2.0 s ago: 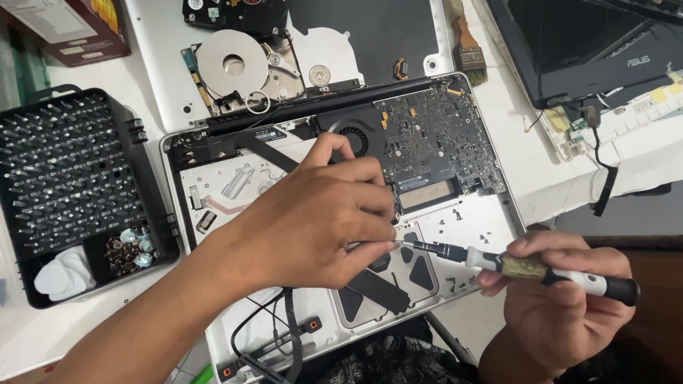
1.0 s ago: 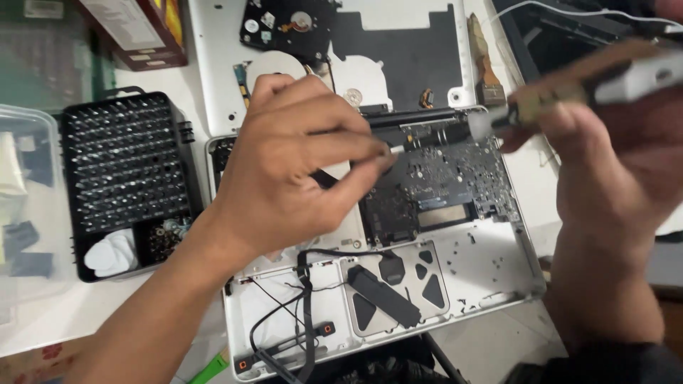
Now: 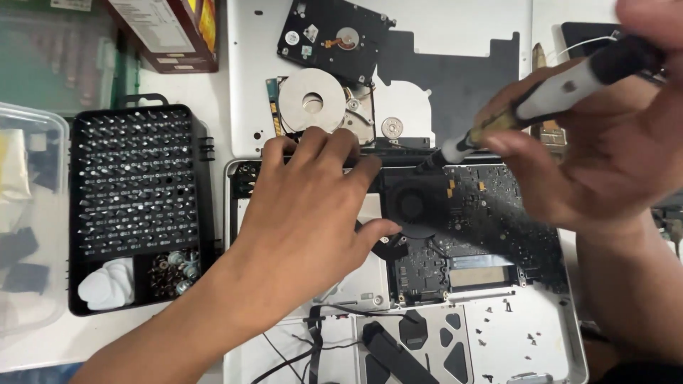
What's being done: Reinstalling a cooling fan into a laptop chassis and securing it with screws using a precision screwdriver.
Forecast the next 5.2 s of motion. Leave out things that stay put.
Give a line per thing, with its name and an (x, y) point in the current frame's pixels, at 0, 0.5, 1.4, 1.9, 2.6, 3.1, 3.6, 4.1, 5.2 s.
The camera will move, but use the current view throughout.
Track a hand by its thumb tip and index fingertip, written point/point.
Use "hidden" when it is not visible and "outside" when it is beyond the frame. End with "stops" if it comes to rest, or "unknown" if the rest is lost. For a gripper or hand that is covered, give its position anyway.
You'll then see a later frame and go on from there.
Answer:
black and white precision screwdriver with yellow tape: (502, 122) (493, 130) (513, 123) (530, 115) (521, 117) (506, 129) (494, 125) (482, 136) (481, 117)
left hand: (396, 228)/(370, 165) (398, 238)/(363, 184) (412, 258)/(403, 209) (415, 235)/(379, 166) (414, 246)/(386, 163) (400, 233)/(361, 145) (395, 229)/(372, 182) (398, 231)/(379, 173) (402, 229)/(349, 177)
right hand: (500, 122)/(640, 19) (486, 136)/(503, 112) (510, 124)/(517, 115) (540, 118)/(590, 74) (516, 115)/(537, 103) (503, 127)/(506, 127) (496, 122)/(505, 114) (477, 139)/(515, 98) (485, 114)/(497, 95)

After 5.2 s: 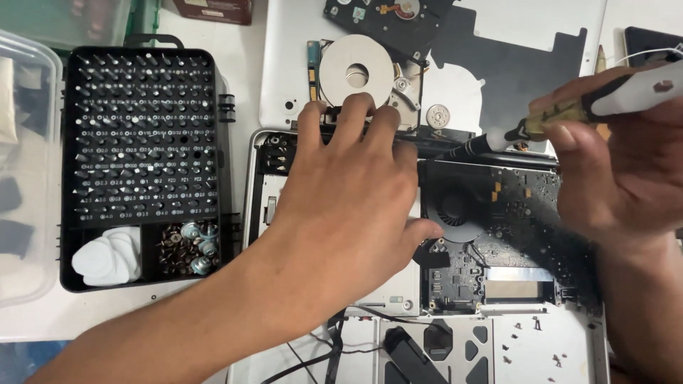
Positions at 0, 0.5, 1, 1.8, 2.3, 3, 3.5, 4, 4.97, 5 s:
black and white precision screwdriver with yellow tape: (555, 118) (515, 115) (498, 121) (513, 137) (511, 135) (510, 132) (521, 144) (511, 134) (507, 132) (503, 129)
left hand: (445, 232)/(391, 167) (444, 233)/(389, 167) (445, 236)/(389, 169) (442, 235)/(390, 159) (442, 234)/(391, 160) (444, 233)/(391, 159) (441, 234)/(409, 158) (435, 235)/(402, 174) (438, 234)/(405, 167) (438, 234)/(404, 169)
right hand: (560, 116)/(581, 96) (518, 116)/(504, 90) (484, 140)/(633, 6) (494, 135)/(638, 26) (508, 130)/(660, 60) (478, 146)/(582, 37) (501, 128)/outside (494, 131)/(668, 48) (471, 131)/(547, 90) (462, 133)/(515, 103)

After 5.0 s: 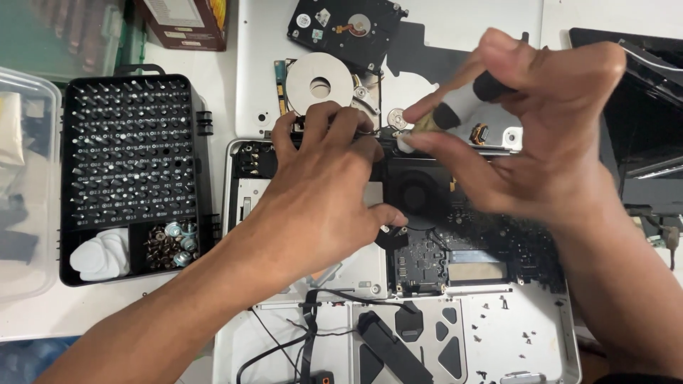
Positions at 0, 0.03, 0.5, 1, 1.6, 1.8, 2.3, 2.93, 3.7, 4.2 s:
black and white precision screwdriver with yellow tape: (430, 123) (430, 121) (431, 121) (420, 119) (426, 126) (464, 125) outside (604, 348) (668, 309) (679, 318)
tiny dark screw: hidden hidden hidden hidden hidden hidden hidden (489, 331) (455, 299) (461, 285)
left hand: (404, 223)/(371, 166) (404, 224)/(371, 168) (403, 223)/(373, 169) (401, 225)/(375, 172) (406, 226)/(389, 155) (406, 223)/(386, 150) (411, 228)/(377, 165) (405, 228)/(376, 167) (470, 330)/(480, 298) (477, 304)/(460, 295)
right hand: (403, 125)/(454, 86) (394, 126)/(439, 100) (410, 117)/(485, 26) (395, 136)/(455, 40) (388, 144)/(454, 66) (431, 138)/(461, 107) (651, 245)/(622, 237) (601, 368)/(566, 323) outside/(657, 319) (681, 328)/(677, 325)

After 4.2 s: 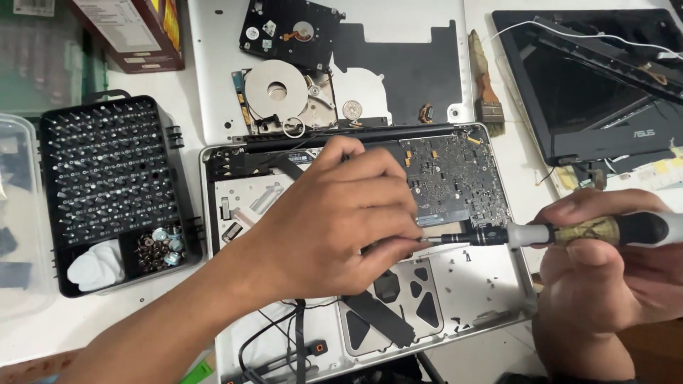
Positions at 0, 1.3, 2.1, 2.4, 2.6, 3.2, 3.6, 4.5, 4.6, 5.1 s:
black and white precision screwdriver with yellow tape: (587, 231) (407, 98) (396, 101) (395, 101) (394, 106) (375, 119) (375, 116) (368, 122) (372, 117) (370, 127)
left hand: (427, 246)/(412, 241) (375, 228)/(335, 177) (375, 230)/(333, 187) (375, 230)/(331, 190) (374, 229)/(331, 189) (372, 227)/(337, 177) (374, 228)/(345, 174) stops
right hand: (587, 238)/(589, 238) (393, 104)/(464, 22) (384, 111)/(449, 29) (385, 112)/(449, 26) (385, 118)/(454, 27) (365, 129)/(395, 34) (366, 116)/(398, 29) (357, 136)/(387, 60) (353, 137)/(389, 54) (354, 140)/(391, 67)

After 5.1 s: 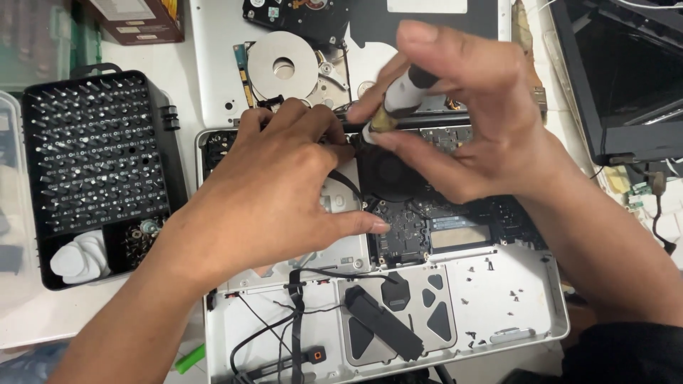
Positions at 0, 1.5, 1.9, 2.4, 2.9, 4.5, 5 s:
black and white precision screwdriver with yellow tape: (384, 118) (386, 126) (394, 123) (388, 113) (383, 92) hidden hidden
left hand: (385, 232)/(362, 166) (384, 232)/(364, 163) (383, 230)/(367, 170) (379, 239)/(361, 181) (378, 237)/(355, 167) (359, 234)/(315, 197) (365, 230)/(342, 165)
right hand: (365, 132)/(415, 42) (376, 135)/(407, 70) (360, 141)/(394, 74) (372, 113)/(411, 37) (359, 112)/(412, 25) unknown

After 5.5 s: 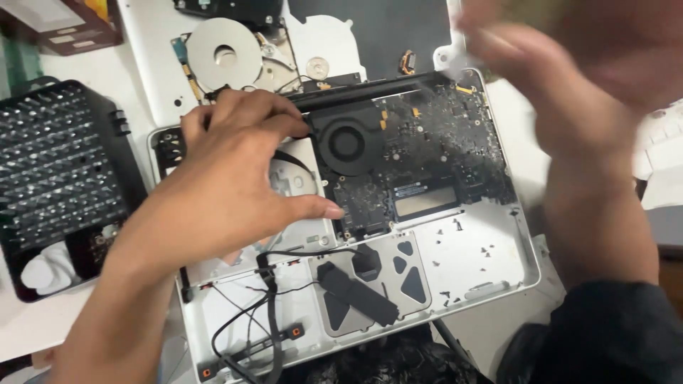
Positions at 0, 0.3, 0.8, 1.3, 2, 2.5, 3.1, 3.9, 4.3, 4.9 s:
black and white precision screwdriver with yellow tape: hidden (575, 231) (555, 247) (644, 286) (673, 319) (657, 304) outside (672, 128) (392, 84) (356, 116)
tiny dark screw: hidden (440, 259) (440, 259) (461, 288) (479, 316) (478, 314) (468, 268) hidden hidden hidden
left hand: (346, 217)/(306, 140) (359, 202)/(310, 136) (374, 208)/(309, 125) (428, 299)/(446, 280) (454, 311)/(453, 328) (482, 322)/(479, 319) (502, 284)/(485, 291) (329, 217)/(334, 182) (322, 213)/(324, 155) (332, 215)/(314, 170)

